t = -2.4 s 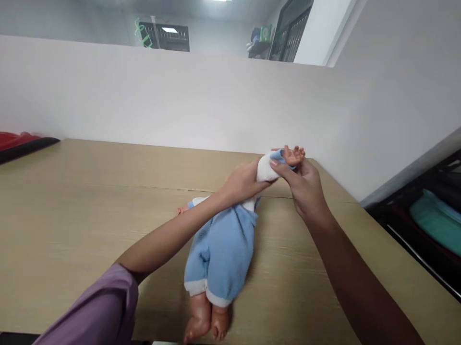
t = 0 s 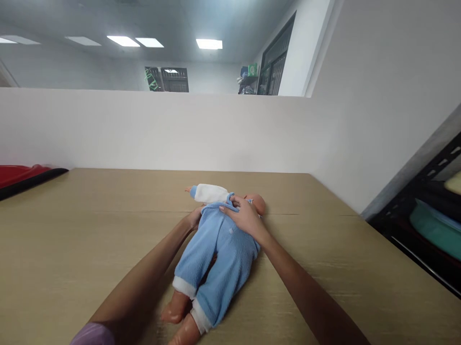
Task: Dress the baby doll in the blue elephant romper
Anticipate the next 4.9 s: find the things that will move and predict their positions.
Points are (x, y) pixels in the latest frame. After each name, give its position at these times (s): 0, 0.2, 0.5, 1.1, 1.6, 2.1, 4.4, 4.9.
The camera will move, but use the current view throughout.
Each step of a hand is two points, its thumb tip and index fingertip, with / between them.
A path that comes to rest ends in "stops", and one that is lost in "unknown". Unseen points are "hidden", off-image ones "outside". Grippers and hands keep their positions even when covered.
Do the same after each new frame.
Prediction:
baby doll in blue romper: (226, 238) (225, 238) (221, 240) (219, 241) (218, 243) (221, 245) (288, 277) (293, 284)
right hand: (221, 208)/(226, 208) (217, 208)/(222, 208) (241, 210)/(242, 211) (253, 238)/(251, 240) (253, 239)/(252, 242) (249, 241)/(254, 236) (320, 222)/(310, 232) (305, 238)/(297, 240)

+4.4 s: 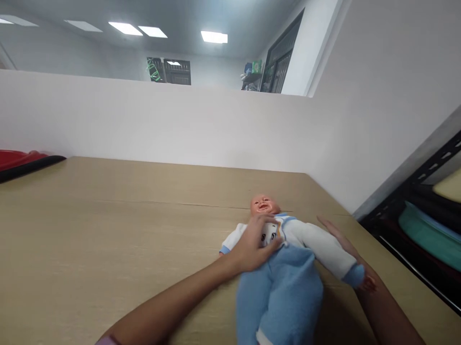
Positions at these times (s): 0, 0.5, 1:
baby doll in blue romper: (279, 266) (283, 275) (275, 284)
left hand: (284, 243)/(282, 226) (251, 266)/(249, 259) (238, 264)/(235, 267)
right hand: (313, 219)/(303, 227) (297, 233)/(290, 235) (290, 240)/(285, 240)

